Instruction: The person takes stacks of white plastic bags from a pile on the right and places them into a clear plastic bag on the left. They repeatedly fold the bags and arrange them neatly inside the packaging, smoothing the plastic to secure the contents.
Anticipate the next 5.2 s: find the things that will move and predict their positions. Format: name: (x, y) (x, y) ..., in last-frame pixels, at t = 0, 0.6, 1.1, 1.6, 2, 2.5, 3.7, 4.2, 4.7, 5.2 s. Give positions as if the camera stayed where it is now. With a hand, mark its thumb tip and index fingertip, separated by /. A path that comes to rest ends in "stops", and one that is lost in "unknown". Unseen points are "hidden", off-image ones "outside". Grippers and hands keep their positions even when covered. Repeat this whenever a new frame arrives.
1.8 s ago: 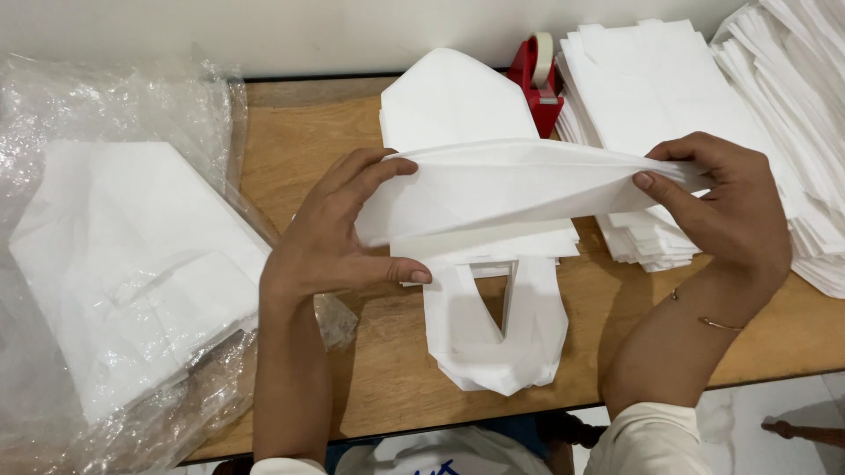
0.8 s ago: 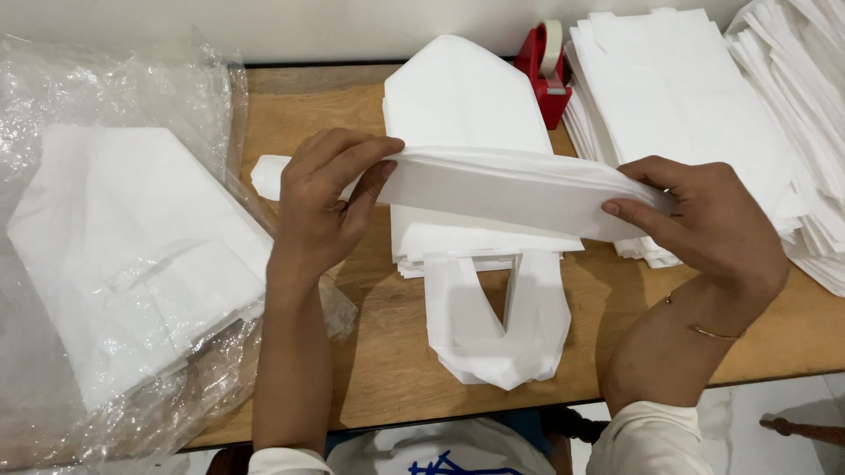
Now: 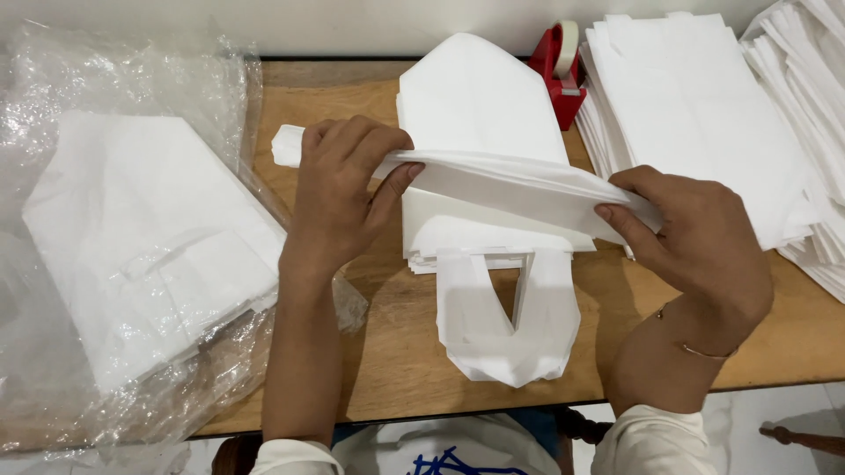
folded bunch of white bags: (482, 185) (464, 198) (426, 201) (410, 323) (302, 392) (132, 269) (147, 244) (121, 250) (131, 244) (123, 245)
clear plastic packaging bag: (169, 261) (169, 261) (169, 261) (155, 265) (149, 263) (131, 274) (135, 266) (119, 270) (125, 261) (123, 264)
left hand: (416, 160)/(408, 148) (408, 140)/(390, 105) (348, 352)/(333, 313) (148, 294)/(154, 293) (153, 245)/(152, 252) (171, 304)/(172, 302) (235, 372)/(238, 348) (239, 357)/(241, 342) (248, 358)/(248, 336) (252, 354)/(253, 335)
right hand: (610, 211)/(611, 192) (571, 241)/(558, 213) (544, 260)/(532, 223) (566, 380)/(535, 319) (425, 419)/(378, 369) (223, 321)/(203, 285) (291, 299)/(235, 288) (245, 328)/(195, 303) (245, 318)/(203, 286) (259, 303)/(228, 258)

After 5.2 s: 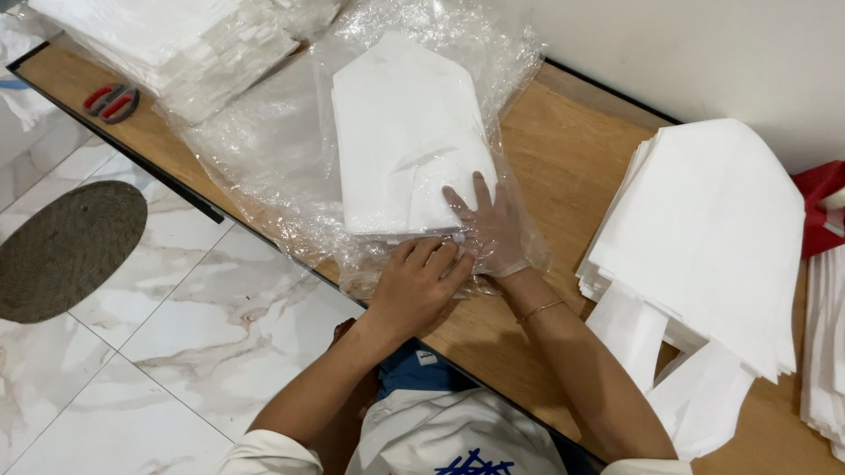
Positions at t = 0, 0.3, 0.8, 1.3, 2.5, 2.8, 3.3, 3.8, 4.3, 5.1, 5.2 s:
folded bunch of white bags: (407, 139) (403, 139) (406, 139) (407, 138) (448, 150) stops
folded bunch of white bags: (704, 237) (704, 237) (704, 237) (704, 237) (706, 236) (710, 235) (722, 223) (726, 223) (728, 219) (728, 228) (728, 226)
clear plastic packaging bag: (416, 152) (412, 151) (415, 151) (417, 151) (442, 172) stops
left hand: (455, 269)/(467, 255) (456, 268)/(466, 258) (450, 277)/(465, 258) (448, 288)/(463, 259) (641, 317)/(651, 276) (611, 291)/(646, 273) (634, 254)/(665, 251) (672, 269)/(696, 264) (684, 274)/(694, 265) (728, 258)/(736, 248) (733, 258)/(742, 246)
right hand: (444, 237)/(446, 191) (447, 235)/(440, 192) (446, 242)/(444, 193) (437, 239)/(435, 189) (703, 338)/(724, 308) (742, 340)/(738, 313) (751, 351)/(773, 325) (776, 340)/(786, 343) (781, 343)/(793, 347) (773, 352)/(788, 348) (774, 353)/(787, 349)

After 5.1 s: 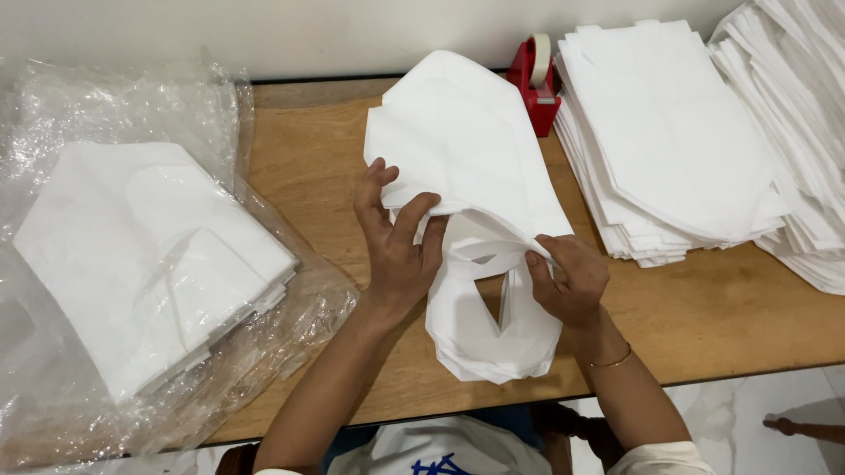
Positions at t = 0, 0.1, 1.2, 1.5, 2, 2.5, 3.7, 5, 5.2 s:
folded bunch of white bags: (459, 161) (459, 160) (455, 185) (468, 202) (468, 198) (446, 188) (475, 205) (394, 263) (369, 285)
left hand: (442, 208)/(436, 200) (446, 206)/(438, 198) (483, 260)/(516, 244) (490, 287)/(517, 275) (478, 281)/(503, 271) (500, 251)/(508, 234) (426, 193)/(416, 171) (348, 243)/(344, 233) (307, 253)/(299, 239)
right hand: (533, 250)/(536, 242) (535, 250)/(538, 242) (575, 225)/(571, 206) (586, 205)/(601, 183) (565, 217)/(605, 180) (525, 284)/(528, 245) (581, 250)/(596, 250) (560, 293)/(545, 264) (514, 306)/(485, 255)

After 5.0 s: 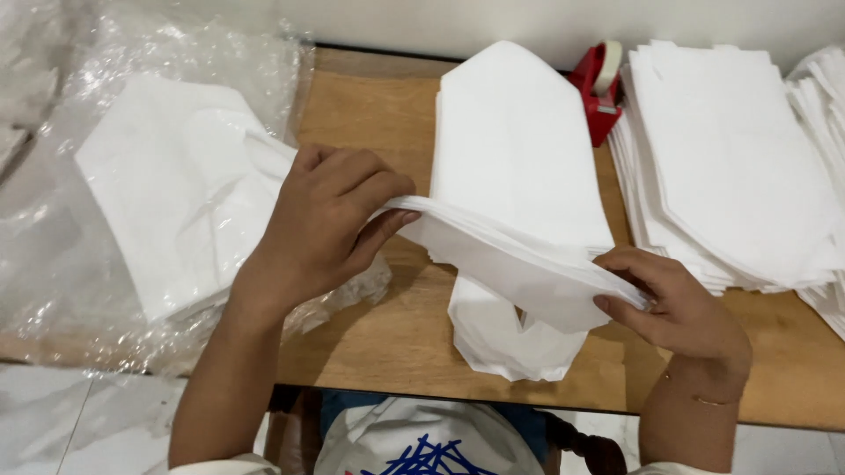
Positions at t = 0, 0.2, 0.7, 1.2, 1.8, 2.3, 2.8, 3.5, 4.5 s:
folded bunch of white bags: (456, 235) (437, 245) (371, 250) (371, 313) (339, 321) (235, 226) (237, 259) (215, 217) (196, 193)
left hand: (413, 207)/(410, 197) (374, 209)/(368, 193) (280, 279)/(215, 216) (192, 210)/(194, 213) (210, 184)/(198, 194) (223, 264)/(225, 257) (266, 310)/(265, 273) (277, 310)/(267, 275) (322, 348)/(321, 334)
right hand: (600, 301)/(589, 270) (554, 304)/(530, 249) (406, 285)/(393, 241) (418, 356)/(395, 314) (373, 343)/(329, 280) (239, 294)/(216, 228) (297, 337)/(285, 316) (282, 332)/(296, 303) (262, 294)/(229, 260)

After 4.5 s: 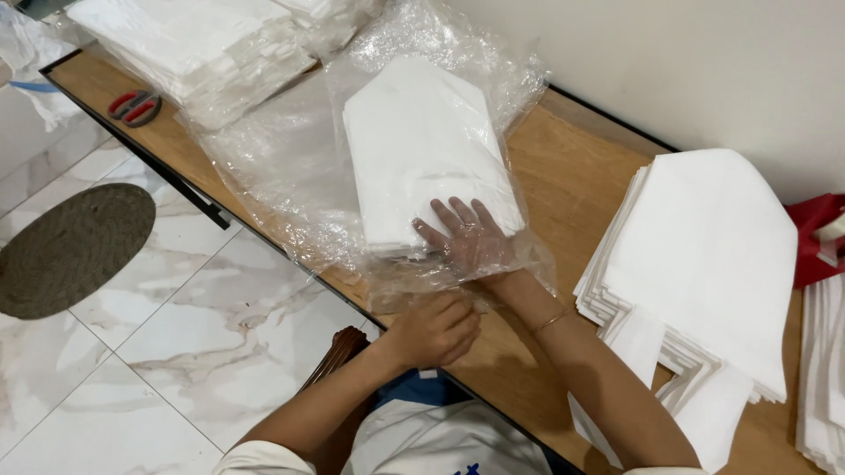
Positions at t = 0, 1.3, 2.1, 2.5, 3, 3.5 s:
left hand: (478, 330)/(478, 318) (445, 290)/(435, 244) (422, 250)/(401, 211) (419, 253)/(398, 221) (422, 243)/(388, 217) (419, 242)/(386, 212)
right hand: (429, 260)/(419, 221) (465, 248)/(454, 209) (459, 249)/(503, 203) (463, 245)/(492, 209) (456, 249)/(493, 211) (453, 249)/(493, 206)

